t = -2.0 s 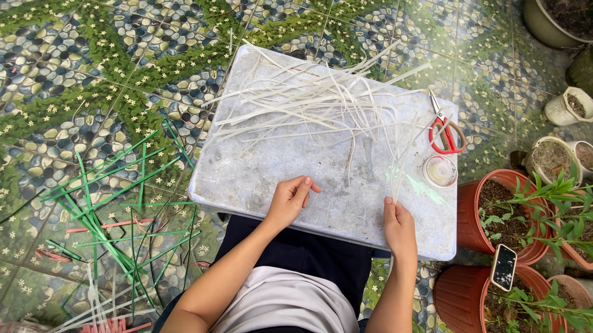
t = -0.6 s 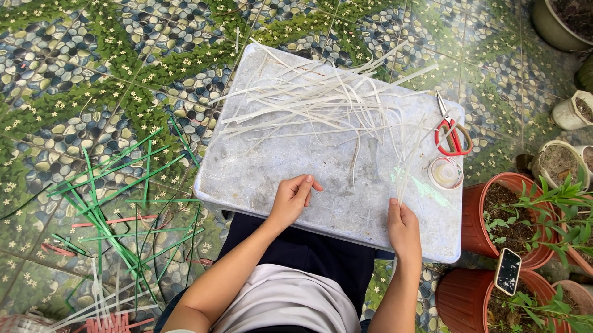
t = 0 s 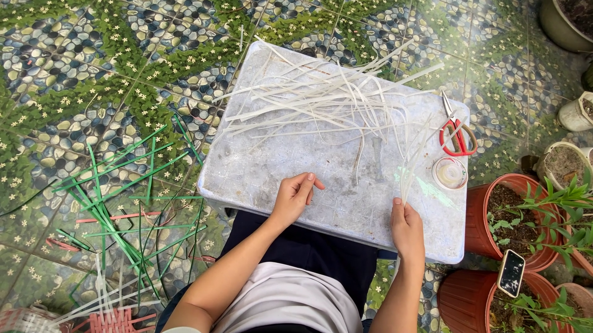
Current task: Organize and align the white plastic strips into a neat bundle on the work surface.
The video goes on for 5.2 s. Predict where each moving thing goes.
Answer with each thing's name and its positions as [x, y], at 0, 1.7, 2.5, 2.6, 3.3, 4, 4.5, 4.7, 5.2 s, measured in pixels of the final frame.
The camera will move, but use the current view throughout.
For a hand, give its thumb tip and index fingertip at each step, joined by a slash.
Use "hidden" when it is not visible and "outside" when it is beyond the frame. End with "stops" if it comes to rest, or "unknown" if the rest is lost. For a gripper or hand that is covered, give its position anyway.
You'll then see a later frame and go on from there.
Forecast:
bundle of white plastic strips: [405, 188] [405, 189] [401, 189] [398, 189] [311, 188] [316, 188] stops
left hand: [312, 175]/[323, 188] [312, 175]/[324, 188] [312, 175]/[324, 188] [312, 175]/[324, 188] [325, 194]/[334, 199] [326, 209]/[329, 207] [332, 198]/[336, 198] [330, 193]/[331, 197] [329, 192]/[331, 189]
right hand: [398, 200]/[390, 223] [398, 201]/[391, 222] [396, 203]/[388, 219] [394, 203]/[387, 221] [315, 216]/[328, 234] [320, 215]/[330, 236] [326, 209]/[324, 232] [326, 207]/[325, 228] [326, 209]/[328, 228]

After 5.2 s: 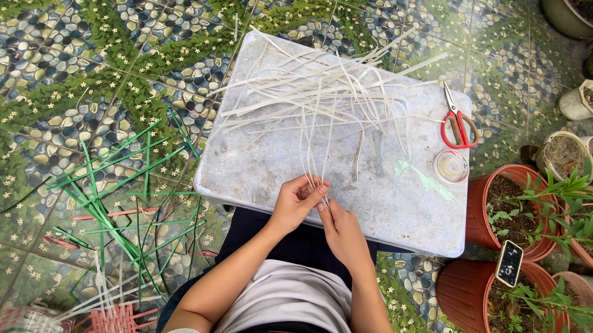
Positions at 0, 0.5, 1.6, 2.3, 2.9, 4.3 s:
bundle of white plastic strips: [316, 182] [316, 181] [295, 188] [302, 189] [312, 185] [297, 183]
left hand: [325, 187]/[327, 183] [316, 178]/[316, 165] [278, 154]/[267, 151] [291, 164]/[286, 142] [298, 174]/[328, 186] [313, 182]/[306, 203]
right hand: [323, 204]/[325, 223] [323, 205]/[326, 225] [312, 217]/[321, 233] stops

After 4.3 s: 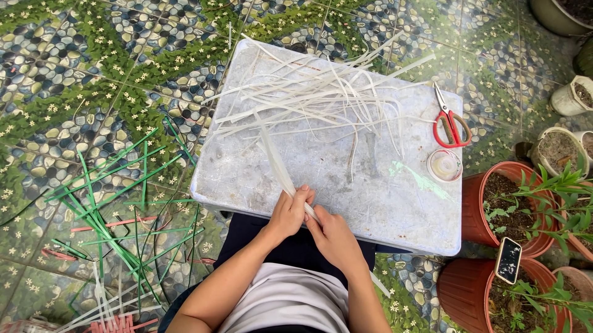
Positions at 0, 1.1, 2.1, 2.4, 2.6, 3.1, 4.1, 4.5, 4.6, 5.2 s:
bundle of white plastic strips: [290, 189] [296, 191] [282, 190] [280, 190] [280, 189] [280, 186] [297, 179] [283, 175] [281, 176] [302, 180]
left hand: [306, 187]/[300, 208] [315, 188]/[303, 212] [303, 188]/[295, 208] [301, 187]/[295, 208] [301, 187]/[296, 209] [298, 182]/[298, 206] [313, 185]/[308, 205] [301, 185]/[298, 206] [299, 185]/[301, 206] [315, 195]/[324, 194]
right hand: [306, 217]/[321, 231] [312, 215]/[313, 225] [314, 214]/[311, 230] [315, 214]/[315, 232] [315, 214]/[319, 232] [312, 213]/[315, 231] [318, 211]/[322, 219] [315, 216]/[313, 226] [315, 216]/[312, 228] [329, 212]/[321, 231]

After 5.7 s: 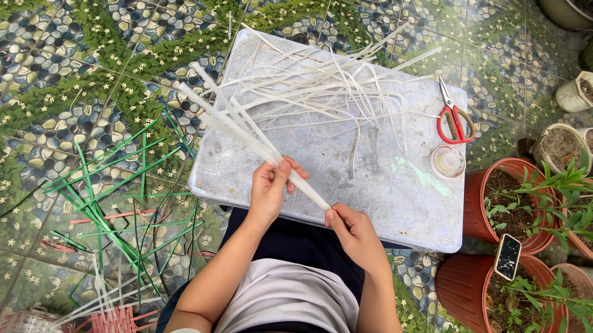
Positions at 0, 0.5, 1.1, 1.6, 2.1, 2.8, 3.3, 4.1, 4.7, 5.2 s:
bundle of white plastic strips: [285, 168] [269, 172] [323, 170] [328, 170] [326, 170] [318, 171] [314, 171] [318, 171] stops
left hand: [287, 162]/[298, 168] [232, 160]/[269, 169] [319, 156]/[320, 122] [317, 146]/[328, 134] [313, 142]/[321, 122] [290, 127]/[290, 123] [274, 121]/[294, 115] [295, 135]/[286, 127] [297, 134]/[285, 128] [307, 137]/[298, 113]
right hand: [328, 211]/[326, 228] [318, 217]/[317, 234] [356, 214]/[360, 234] [358, 216]/[362, 236] [357, 214]/[363, 234] [354, 218]/[361, 238] stops

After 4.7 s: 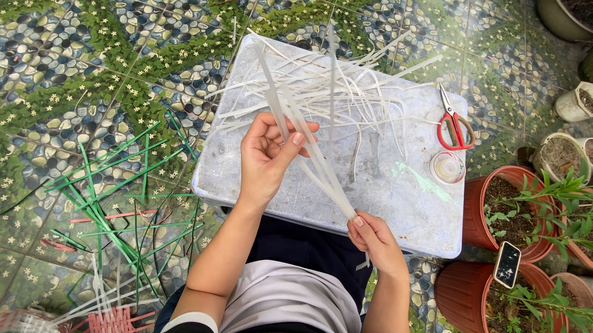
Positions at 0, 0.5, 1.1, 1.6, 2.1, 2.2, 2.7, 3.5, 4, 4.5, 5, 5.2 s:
bundle of white plastic strips: [321, 171] [325, 172] [323, 171] [328, 171] [376, 165] [376, 165] [376, 163] [394, 171] [405, 166] [399, 159] [409, 163] [412, 165]
left hand: [303, 136]/[291, 129] [313, 139]/[305, 115] [321, 144]/[319, 128] [325, 151]/[323, 126] [343, 227]/[319, 112] [341, 232]/[320, 113] [172, 180]/[264, 98] [248, 185]/[341, 131] [263, 191]/[358, 141] [267, 207]/[354, 143] [273, 205]/[363, 149] [274, 201]/[367, 153]
right hand: [355, 219]/[358, 239] [355, 218]/[359, 238] [353, 216]/[358, 237] [357, 215]/[359, 236] [381, 202]/[373, 220] [381, 202]/[373, 220] [379, 202]/[373, 222] [338, 219]/[343, 221] [338, 218]/[334, 216] [324, 221]/[333, 230] [353, 217]/[341, 230] [355, 216]/[342, 232]

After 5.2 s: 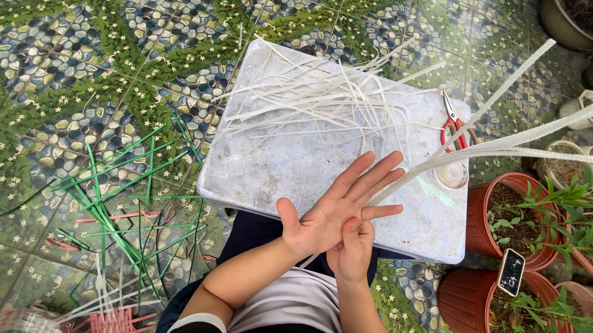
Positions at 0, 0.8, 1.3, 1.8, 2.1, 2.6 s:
bundle of white plastic strips: [414, 171] [429, 173] [389, 162] [382, 163] stops
left hand: [278, 203]/[370, 158] [341, 190]/[334, 153] [339, 211]/[334, 175] [339, 211]/[334, 175] unknown
right hand: [357, 221]/[345, 236] [409, 209]/[389, 209] [387, 201]/[371, 204] [384, 202]/[368, 204] stops

